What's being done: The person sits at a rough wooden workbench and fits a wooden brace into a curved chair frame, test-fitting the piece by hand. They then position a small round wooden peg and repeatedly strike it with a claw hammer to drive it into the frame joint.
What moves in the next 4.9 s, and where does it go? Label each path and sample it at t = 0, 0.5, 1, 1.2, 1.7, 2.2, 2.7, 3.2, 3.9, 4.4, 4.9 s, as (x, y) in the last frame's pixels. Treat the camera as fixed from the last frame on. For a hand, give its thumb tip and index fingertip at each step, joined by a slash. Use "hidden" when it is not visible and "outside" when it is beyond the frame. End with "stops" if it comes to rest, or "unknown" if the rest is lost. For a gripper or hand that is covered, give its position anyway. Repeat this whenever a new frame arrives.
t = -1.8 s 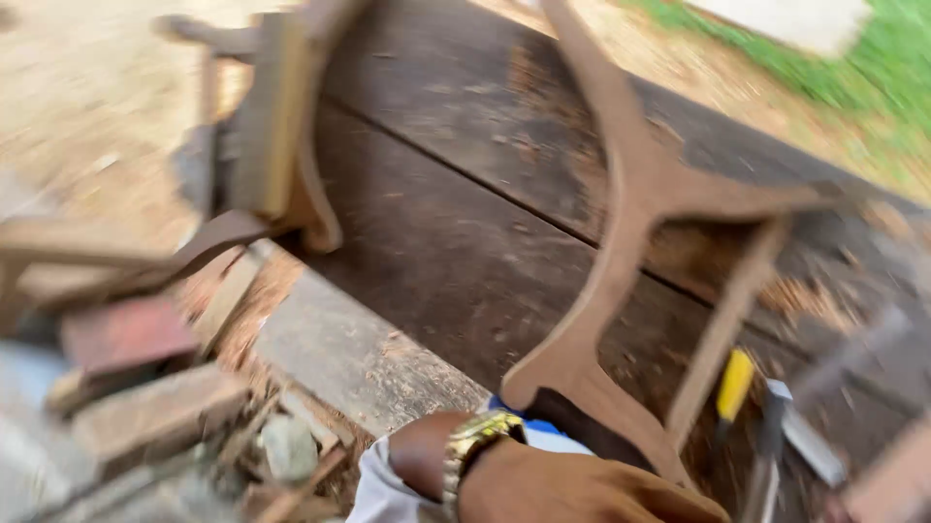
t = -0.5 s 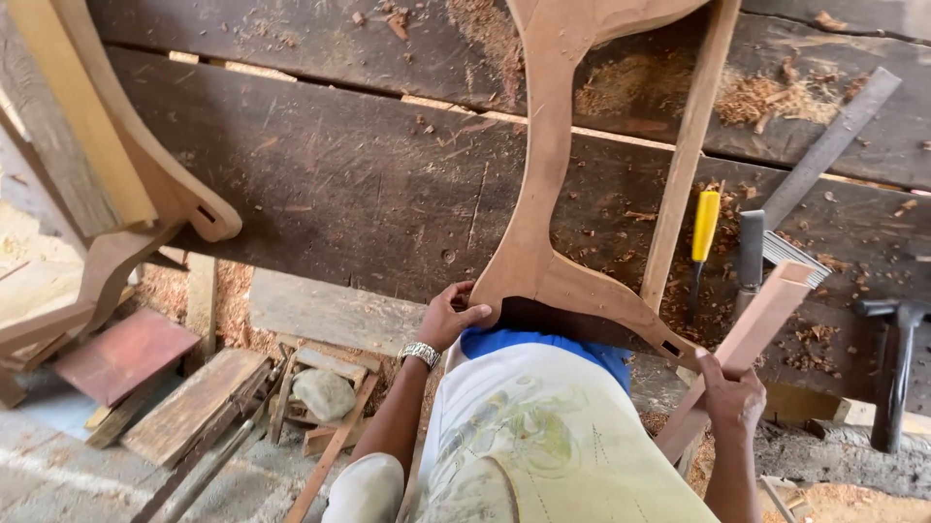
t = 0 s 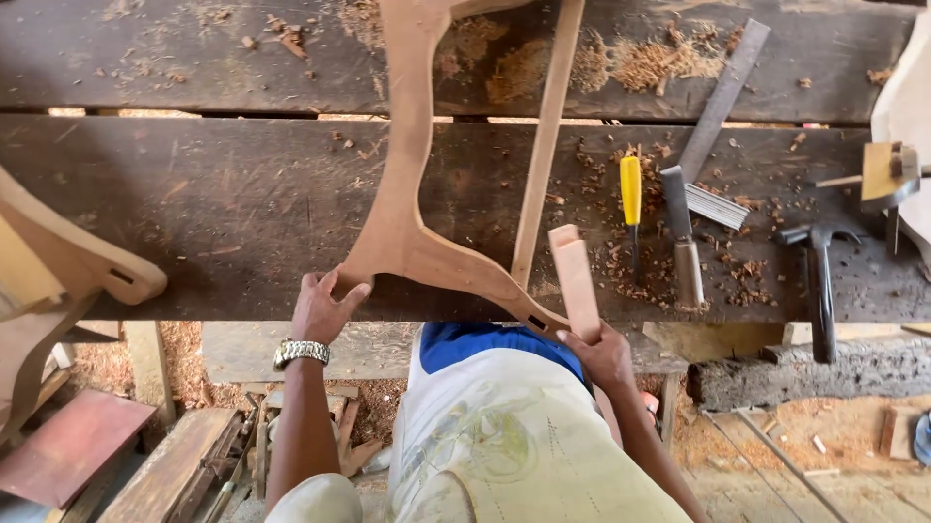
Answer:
curved wooden chair side frame: (407, 138) (442, 168) (457, 203) (474, 198) (497, 161) (493, 195) (517, 220) (488, 202) (462, 192) (486, 197) (542, 193)
straight pinkish wooden brace: (585, 320) (640, 313) (732, 321) (740, 301) (748, 267) (787, 273) stops
wide chisel with round wooden handle: (681, 237) (681, 237) (681, 237) (681, 237) (681, 237) (681, 237) (681, 237) (690, 280) (856, 184) outside outside
narrow yellow-handled chisel: (631, 208) (631, 208) (631, 208) (631, 208) (631, 208) (631, 208) (631, 208) (631, 208) (813, 119) (853, 86) (869, 139)
left hand: (366, 286)/(338, 266) (424, 320)/(386, 296) (445, 345)/(416, 340) (449, 325)/(420, 329) (467, 318)/(443, 293) (478, 337)/(442, 321) (482, 320)/(479, 309) (476, 314)/(477, 305) (466, 287)/(438, 266) (504, 287)/(457, 247) (537, 277)/(490, 236)
right hand: (566, 333)/(587, 334) (609, 338)/(641, 333) (704, 341)/(744, 339) (713, 320)/(740, 319) (727, 248)/(764, 238) (685, 352)/(707, 342) (676, 312)/(706, 302) (642, 282)/(687, 255) (738, 207)/(766, 187) (810, 139)/(872, 109) (610, 314)/(621, 303)

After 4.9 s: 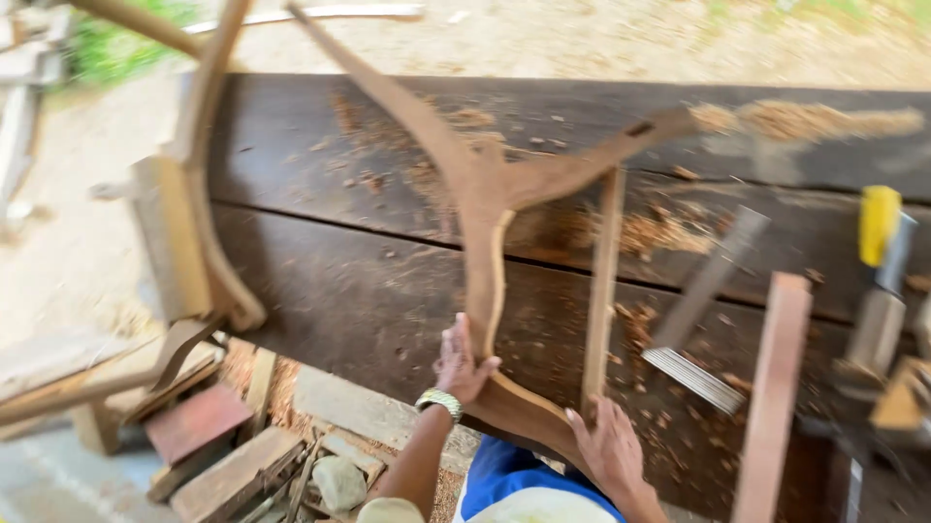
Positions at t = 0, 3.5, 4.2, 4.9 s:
curved wooden chair side frame: (483, 276) (460, 368) (540, 347) (534, 386)
left hand: (501, 360)/(459, 314) (347, 445)/(323, 419) (402, 377)/(392, 343) (629, 397)/(667, 376)
right hand: (575, 411)/(594, 400) (523, 392)/(516, 347) (652, 417)/(704, 406) (673, 445)/(723, 410)

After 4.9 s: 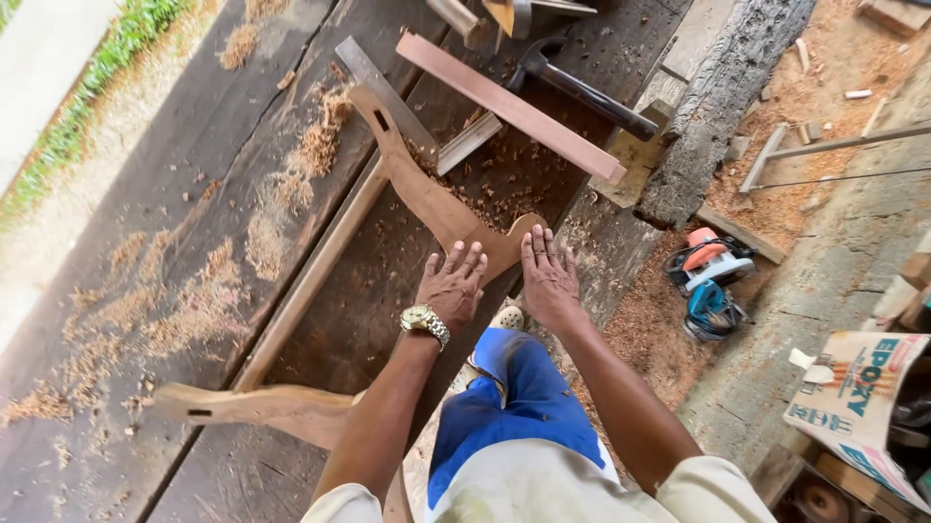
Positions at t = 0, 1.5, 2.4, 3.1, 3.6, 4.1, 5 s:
curved wooden chair side frame: (415, 356) (423, 292) stops
wide chisel with round wooden handle: (454, 15) (454, 15) (454, 15) (454, 15) (454, 15) (454, 15) (420, 33)
claw hammer: (579, 90) (579, 90) (579, 90) (640, 168) (549, 411) (481, 439) (486, 424)
left hand: (481, 291)/(483, 254) (489, 292)/(489, 251) (484, 271)/(472, 270) (484, 270)/(477, 266) (484, 262)/(475, 259) (480, 264)/(497, 249) (458, 104)/(480, 59)
right hand: (538, 285)/(533, 235) (527, 380)/(551, 375) (589, 206)/(612, 180) (615, 244)/(644, 231) (511, 427)/(525, 446) (436, 450)/(439, 460) (468, 447)/(493, 452)

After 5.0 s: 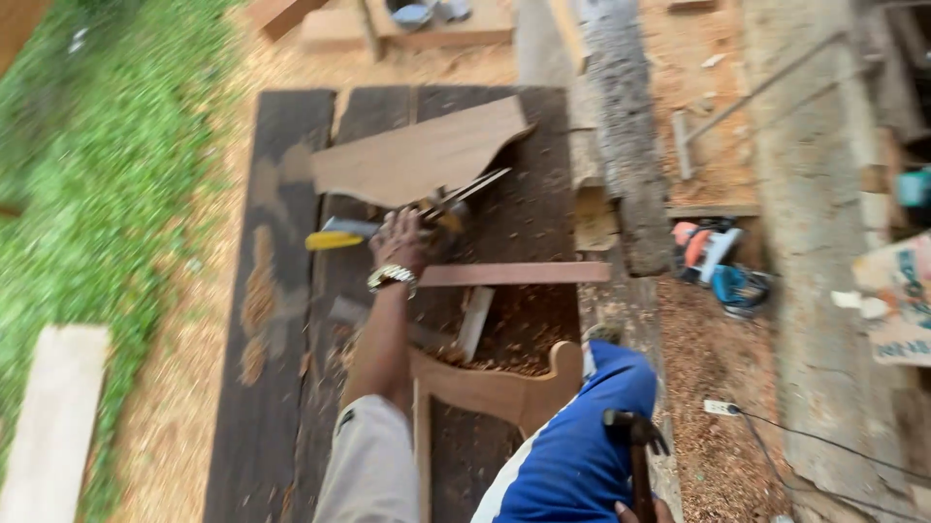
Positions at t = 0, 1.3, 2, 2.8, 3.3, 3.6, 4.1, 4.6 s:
wide chisel with round wooden handle: (371, 231) (555, 346) (575, 341) (572, 351) (577, 355) (577, 353) (583, 347) (592, 330)
claw hammer: (639, 465) (636, 480) stops
left hand: (424, 249)/(416, 210) (571, 349)/(571, 331) (599, 343)/(587, 333) (594, 353)/(585, 343) (598, 357)/(588, 347) (599, 354)/(588, 344) (604, 349)/(595, 339) (614, 336)/(598, 327)
right hand: (638, 493)/(659, 481) (611, 489)/(621, 474) stops

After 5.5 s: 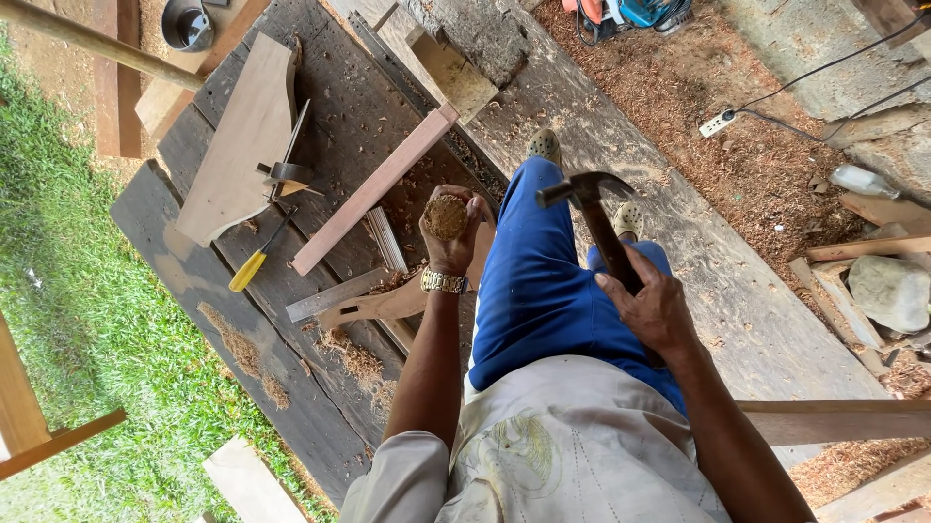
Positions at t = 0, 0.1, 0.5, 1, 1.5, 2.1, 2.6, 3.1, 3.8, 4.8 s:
wide chisel with round wooden handle: (447, 216) (447, 215) (455, 221) hidden hidden (459, 221) (467, 219) (466, 220) (462, 216) (448, 227)
claw hammer: (604, 235) (590, 226) (527, 221) (491, 235) (473, 239) (485, 225) (498, 223) (497, 225) (492, 225) (508, 229)
left hand: (482, 199)/(472, 196) (483, 199)/(473, 196) (481, 209)/(462, 192) (483, 208)/(477, 198) (488, 200)/(484, 203) (499, 198)/(489, 201) (500, 206)/(499, 194) (493, 206)/(489, 197) (490, 208)/(479, 193) (471, 220)/(459, 197)
right hand: (600, 278)/(619, 244) (589, 276)/(608, 235) (550, 279)/(566, 213) (524, 272)/(528, 211) (521, 280)/(514, 219) (530, 272)/(526, 209) (540, 271)/(530, 207) (539, 273)/(530, 212) (530, 265)/(525, 205) (543, 272)/(543, 217)

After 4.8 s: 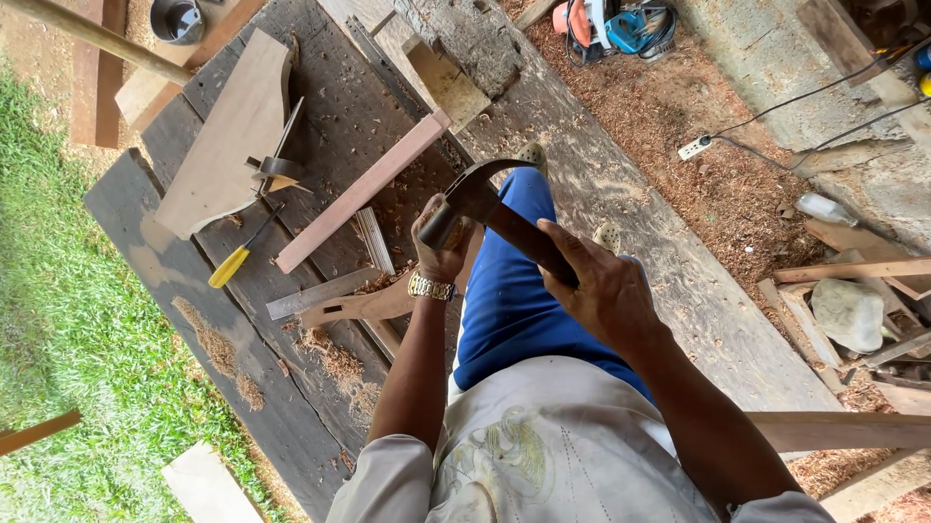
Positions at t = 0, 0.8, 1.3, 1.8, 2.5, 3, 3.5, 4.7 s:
wide chisel with round wooden handle: (444, 230) hidden hidden (478, 173) (477, 188) stops
claw hammer: (512, 228) (501, 236) (486, 237) (619, 246) (629, 244) (628, 244) (627, 241) (579, 204)
left hand: (467, 223)/(456, 200) (478, 221)/(462, 204) (498, 208)/(493, 212) (498, 193)/(468, 164) (503, 203)/(491, 172) (503, 203)/(491, 172) (500, 195)/(489, 163) (496, 198)/(486, 166)
right hand: (543, 272)/(547, 217) (532, 272)/(536, 215) (526, 282)/(518, 225) (582, 273)/(600, 259) (593, 265)/(603, 251) (592, 266)/(601, 252) (591, 266)/(602, 251) (549, 235)/(561, 217)

